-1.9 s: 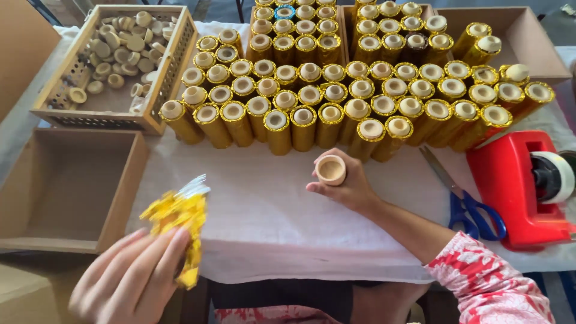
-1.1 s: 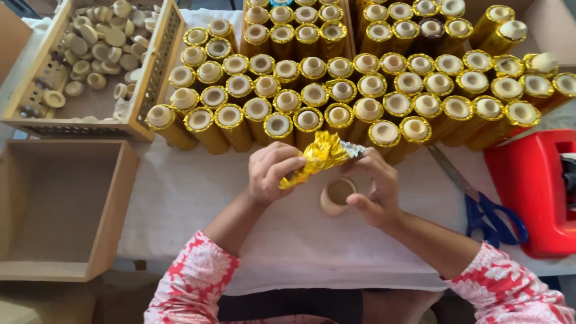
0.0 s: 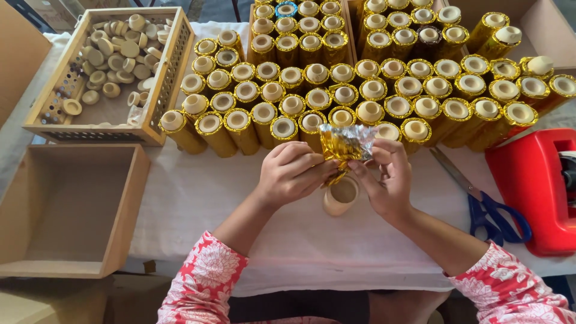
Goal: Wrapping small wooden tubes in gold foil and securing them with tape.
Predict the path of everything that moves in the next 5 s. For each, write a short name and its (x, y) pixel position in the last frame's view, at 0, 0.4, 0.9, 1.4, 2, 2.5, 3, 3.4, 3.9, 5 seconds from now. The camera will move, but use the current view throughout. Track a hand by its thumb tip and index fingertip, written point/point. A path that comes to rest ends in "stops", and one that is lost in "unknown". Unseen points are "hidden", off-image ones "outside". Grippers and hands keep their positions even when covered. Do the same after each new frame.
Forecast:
gold foil sheet with silver backing: (346, 148) (347, 147) (337, 135) (337, 136) (338, 136) (336, 143) (337, 147) (335, 149) (336, 152) (352, 148)
left hand: (333, 170)/(338, 160) (325, 163)/(331, 155) (331, 169)/(332, 162) (341, 172)/(335, 157) (329, 165)/(325, 165) (320, 163)/(312, 165) (314, 163)/(320, 138) (341, 192)/(326, 137) (329, 162)/(297, 145) (328, 165)/(292, 126)
right hand: (353, 165)/(371, 143) (354, 164)/(376, 156) (343, 173)/(351, 152) (349, 170)/(349, 151) (349, 168)/(348, 156) (351, 170)/(351, 159) (356, 166)/(351, 151) (349, 167)/(357, 158) (370, 155)/(387, 139) (392, 149)/(402, 139)

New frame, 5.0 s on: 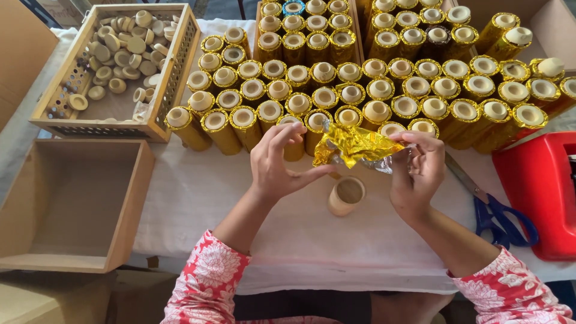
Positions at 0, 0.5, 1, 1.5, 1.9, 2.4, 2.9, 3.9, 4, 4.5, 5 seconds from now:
small wooden tube: (347, 196) (347, 196) (347, 196) (347, 196) (347, 196) (343, 196) (341, 210) (343, 171) (342, 173) (340, 188) (341, 189)
gold foil sheet with silver backing: (357, 148) (354, 153) (367, 148) (372, 152) (370, 147) (356, 133) (364, 139) (347, 151) (349, 149) (348, 168) (352, 164)
left hand: (333, 164)/(297, 124) (309, 145)/(303, 133) (310, 161)/(321, 144) (324, 162)/(322, 160) (320, 164)/(342, 142) (330, 165)/(337, 134) (327, 164)/(341, 140) (319, 178)/(326, 166) (318, 182)/(325, 165) (320, 206)/(335, 163) (314, 206)/(327, 170)
right hand: (398, 148)/(408, 139) (397, 150)/(411, 141) (411, 140)/(427, 131) (423, 137)/(436, 131) (390, 166)/(414, 162) (325, 211)/(350, 193) (327, 217)/(335, 194) (333, 185)/(348, 159) (335, 188)/(340, 158) (339, 204)/(335, 170) (340, 208)/(333, 171)

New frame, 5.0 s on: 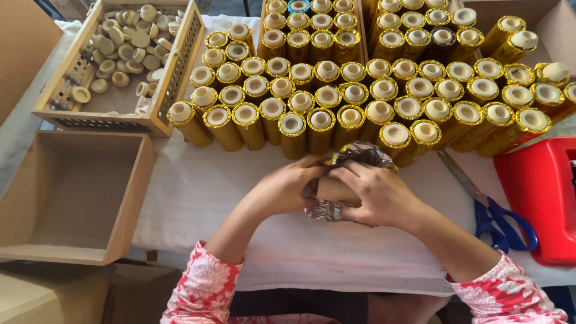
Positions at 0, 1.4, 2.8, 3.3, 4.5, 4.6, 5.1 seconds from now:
small wooden tube: (342, 190) (340, 198) (340, 194) (340, 203) (336, 206) stops
gold foil sheet with silver backing: (354, 165) (343, 168) (346, 165) (342, 167) (330, 174) stops
left hand: (315, 206)/(329, 171) (327, 224)/(328, 150) (316, 207)/(322, 185) (314, 217)/(323, 191) (310, 200)/(313, 178) (310, 198)/(308, 182) (309, 191)/(312, 180)
right hand: (340, 209)/(334, 172) (343, 215)/(334, 184) (340, 201)/(335, 180) (341, 216)/(335, 192) (345, 223)/(331, 196) (346, 223)/(332, 197) (345, 226)/(331, 201)

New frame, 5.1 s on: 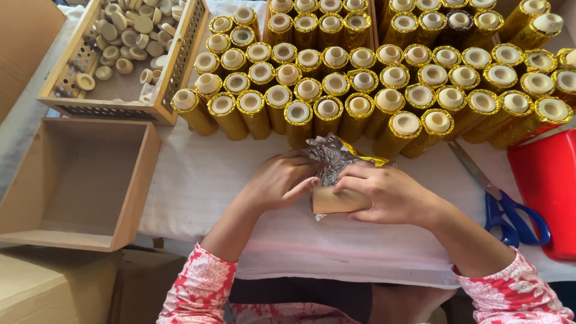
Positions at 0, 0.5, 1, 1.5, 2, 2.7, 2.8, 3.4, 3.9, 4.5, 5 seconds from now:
small wooden tube: (343, 200) (343, 201) (344, 198) (345, 190) (345, 189) (342, 187) stops
gold foil sheet with silver backing: (339, 165) (349, 158) (348, 168) (349, 166) (347, 167) (342, 174) (343, 175) (339, 172) (337, 172) (338, 172) (338, 177)
left hand: (316, 181)/(319, 170) (326, 226)/(325, 183) (323, 218)/(324, 192) (325, 209)/(322, 185) (323, 204)/(318, 185) (320, 192)/(316, 179) (319, 188)/(316, 177) (319, 183)/(316, 175) (323, 194)/(316, 187) (319, 203)/(313, 182) (318, 208)/(317, 185)
right hand: (353, 218)/(338, 192) (353, 220)/(339, 192) (354, 217)/(338, 183) (352, 210)/(342, 180) (353, 205)/(344, 181) (350, 193)/(344, 176) (350, 189)/(345, 171) (347, 201)/(346, 180) (353, 200)/(346, 175) stops

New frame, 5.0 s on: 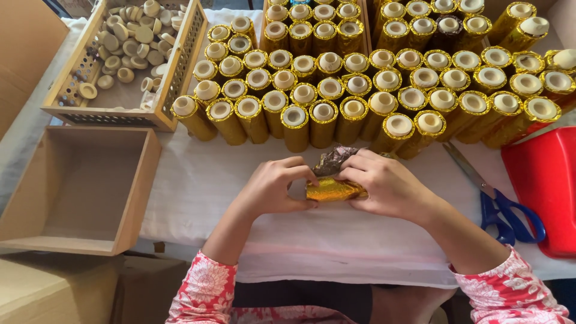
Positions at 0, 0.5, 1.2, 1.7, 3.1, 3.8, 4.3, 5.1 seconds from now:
small wooden tube: (337, 189) (339, 203) (338, 203) (338, 202) (333, 185) stops
gold foil sheet with silver backing: (335, 177) (338, 189) (332, 186) (332, 187) (332, 180) (331, 181) (332, 183) (336, 183)
left hand: (316, 207)/(314, 185) (323, 193)/(312, 149) (310, 165)/(306, 151) (303, 167)/(314, 157) (315, 175)/(320, 162) (319, 195)/(322, 168) (318, 193)/(324, 159) (320, 196)/(320, 184)
right hand: (352, 200)/(342, 178) (356, 212)/(342, 189) (355, 215)/(341, 192) (354, 213)/(336, 187) (344, 193)/(339, 172) (343, 188)/(338, 171) (344, 189)/(340, 172) (345, 192)/(345, 169)

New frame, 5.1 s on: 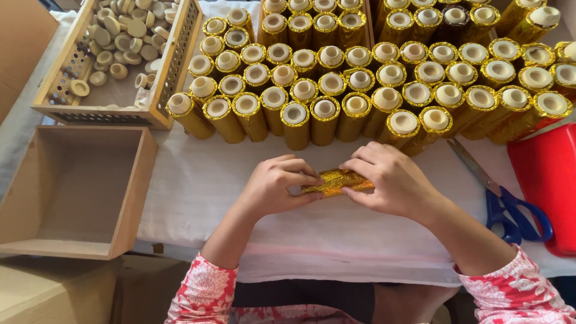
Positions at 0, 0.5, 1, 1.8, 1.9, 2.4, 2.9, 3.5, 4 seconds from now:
left hand: (320, 195)/(320, 183) (319, 196)/(318, 186) (314, 200)/(311, 192) (306, 202)/(305, 194) stops
right hand: (346, 191)/(346, 168) (375, 153)/(383, 155) (406, 154)/(404, 156) (386, 170)/(391, 163) (387, 170)/(388, 163) (395, 157)/(391, 151) (384, 154)/(385, 165) (384, 166)/(382, 154) (383, 161)/(380, 155)

